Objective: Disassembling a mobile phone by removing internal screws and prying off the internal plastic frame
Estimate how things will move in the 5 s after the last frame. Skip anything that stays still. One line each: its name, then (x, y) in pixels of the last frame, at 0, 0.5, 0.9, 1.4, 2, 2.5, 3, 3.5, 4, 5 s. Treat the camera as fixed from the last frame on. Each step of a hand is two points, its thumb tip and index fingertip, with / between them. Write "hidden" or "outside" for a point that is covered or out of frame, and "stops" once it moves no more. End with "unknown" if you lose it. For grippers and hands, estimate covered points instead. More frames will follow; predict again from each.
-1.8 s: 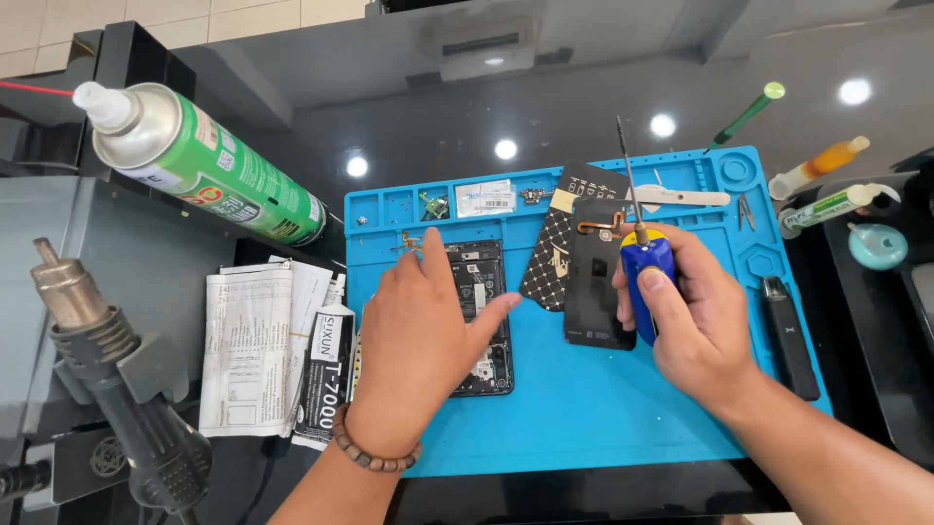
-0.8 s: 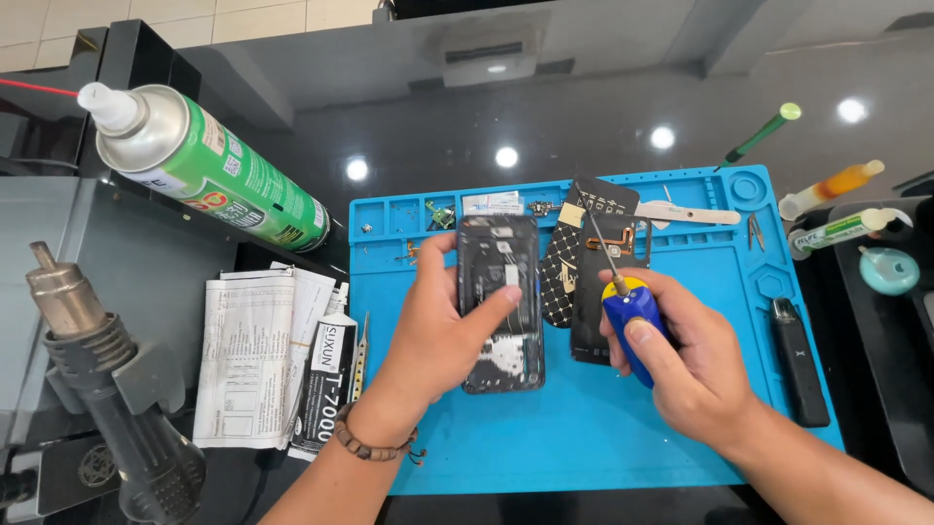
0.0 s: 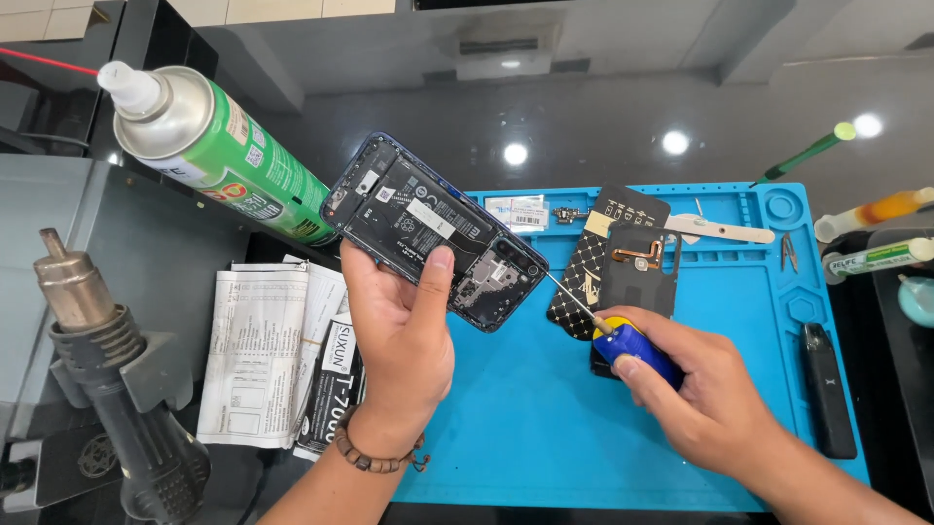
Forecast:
opened black smartphone: (433, 232) (419, 233) (428, 238) (437, 241) (436, 237) (443, 240) (444, 242) (455, 248) (472, 256) (495, 270)
left hand: (439, 252)/(392, 203) (428, 258)/(369, 206) (435, 263)/(377, 206) (445, 263)/(389, 202) (441, 259)/(392, 199) (445, 258)/(397, 197) (451, 263)/(403, 201) (463, 269)/(416, 204) (479, 277)/(436, 214) (501, 291)/(468, 227)

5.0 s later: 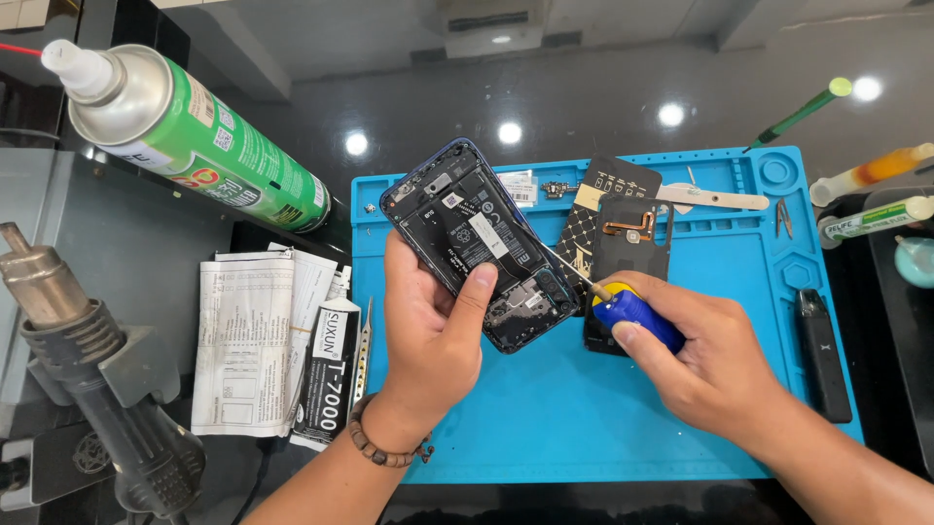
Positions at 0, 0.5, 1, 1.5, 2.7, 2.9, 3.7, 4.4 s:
opened black smartphone: (479, 245) (491, 254) (502, 262) (518, 273) (527, 283) (504, 278) (475, 281) (480, 290)
blue and yellow rotary tool with metal rod: (625, 309) (627, 305) (629, 302) (633, 297) (649, 281) (653, 281) (646, 291) (641, 293)
left hand: (486, 267)/(451, 202) (497, 276)/(468, 218) (509, 282)/(479, 221) (526, 295)/(499, 234) (528, 297)/(518, 236) (497, 288)/(509, 231) (468, 285)/(483, 202) (473, 293)/(493, 215)
right hand: (621, 327)/(603, 287) (624, 323)/(605, 286) (624, 319)/(608, 282) (631, 312)/(610, 282) (648, 295)/(627, 261) (650, 295)/(629, 265) (641, 307)/(627, 272) (635, 310)/(627, 270)

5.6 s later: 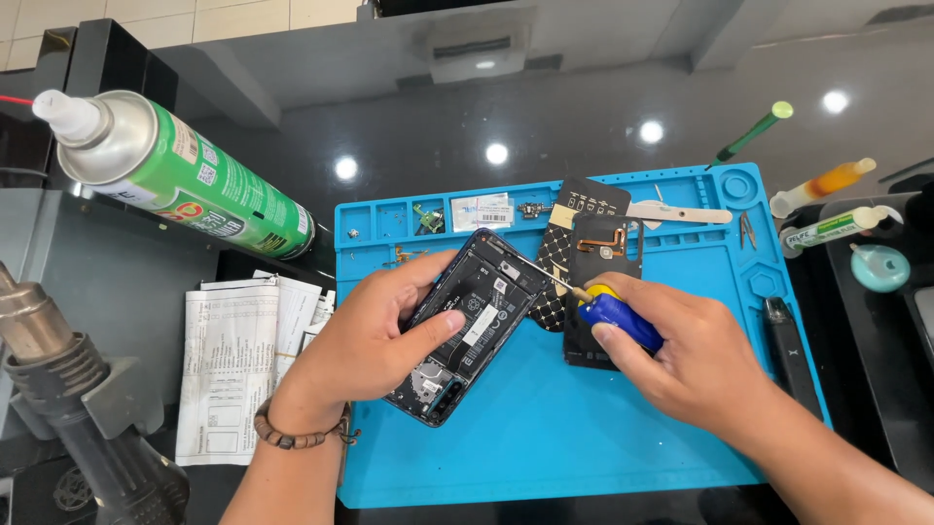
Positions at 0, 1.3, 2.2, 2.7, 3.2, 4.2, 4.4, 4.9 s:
opened black smartphone: (466, 327) (471, 337) (468, 326) (454, 308) (467, 292) (450, 340) (451, 346) (448, 356)
left hand: (465, 313)/(494, 264) (475, 324)/(503, 263) (466, 310)/(485, 247) (449, 294)/(465, 232) (456, 284)/(461, 217) (452, 328)/(485, 263) (455, 333)/(490, 269) (457, 341)/(493, 278)

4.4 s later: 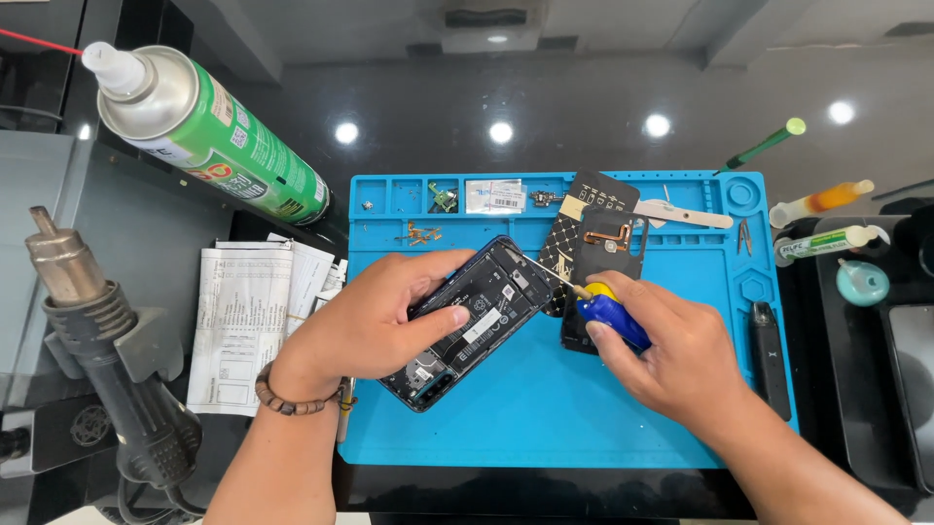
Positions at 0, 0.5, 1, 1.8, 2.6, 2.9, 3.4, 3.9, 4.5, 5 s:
opened black smartphone: (464, 322) (461, 331) (464, 341) (528, 250) (424, 218) (410, 215) (408, 218) (410, 216) stops
blue and yellow rotary tool with metal rod: (603, 309) (601, 311) (604, 310) (647, 282) (587, 322) (592, 317) stops
left hand: (469, 310)/(507, 254) (471, 318)/(508, 262) (474, 330)/(513, 275) (480, 272)/(515, 257) (441, 239)/(412, 192) (433, 242)/(401, 194) (432, 243)/(405, 206) (432, 242)/(406, 201) stops
right hand: (599, 317)/(592, 280) (599, 323)/(593, 286) (602, 320)/(593, 279) (606, 299)/(616, 252) (588, 334)/(563, 302) (591, 332)/(573, 297) (590, 330)/(577, 294) (598, 321)/(581, 289) (598, 326)/(583, 293) (596, 329)/(583, 293)

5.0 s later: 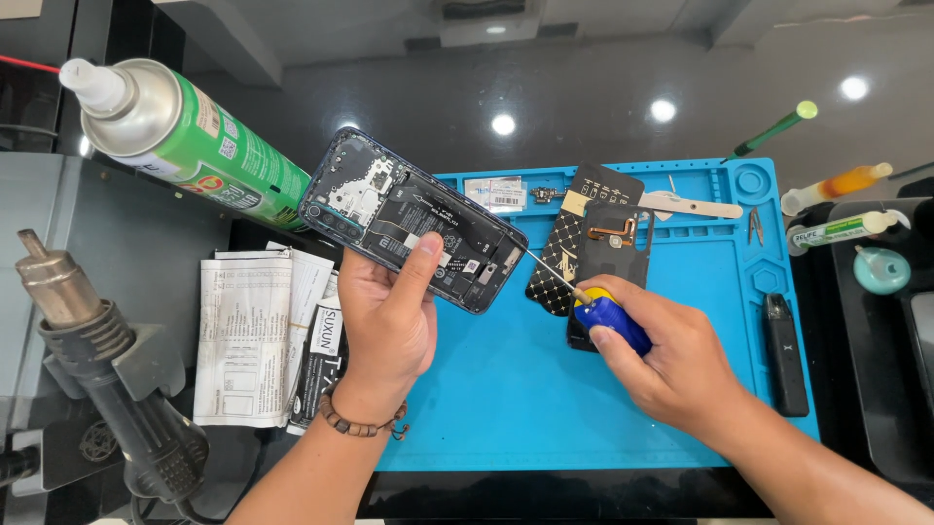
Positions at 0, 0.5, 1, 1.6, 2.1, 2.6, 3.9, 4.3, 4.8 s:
opened black smartphone: (414, 222) (412, 223) (415, 222) (417, 223) (427, 224) (434, 228) (448, 234) (451, 235) (461, 242)
left hand: (430, 240)/(404, 200) (436, 245)/(404, 197) (437, 245)/(411, 205) (435, 243)/(418, 212) (448, 247)/(430, 210) (458, 252)/(446, 228) (467, 257)/(456, 224) (466, 254)/(457, 214) (477, 261)/(471, 226)

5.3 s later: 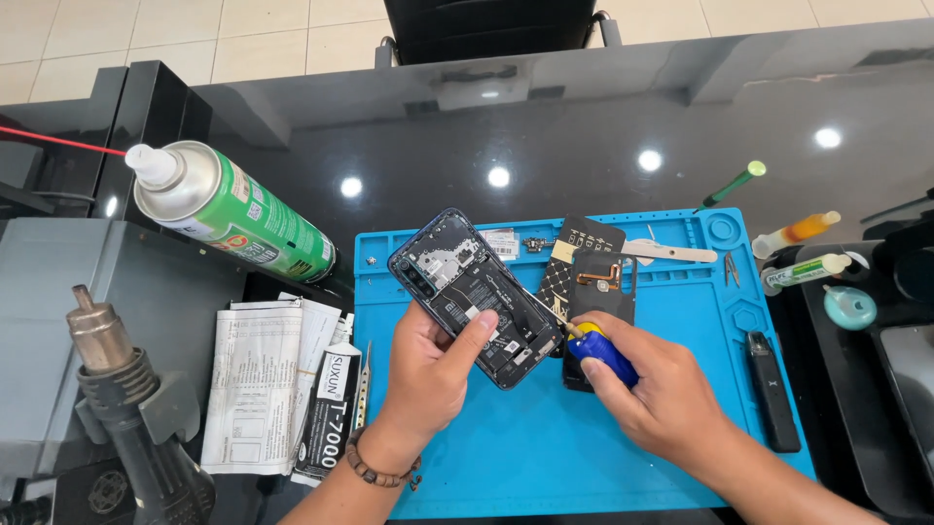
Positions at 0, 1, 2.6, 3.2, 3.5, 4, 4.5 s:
opened black smartphone: (476, 298) (502, 317) (490, 314) (481, 320) (486, 329) (496, 336) (502, 339)
left hand: (490, 316)/(485, 291) (516, 335)/(515, 302) (488, 336)/(487, 319) (493, 323)/(492, 317) (498, 331)/(498, 302) (504, 337)/(507, 312) (509, 339)/(511, 312)

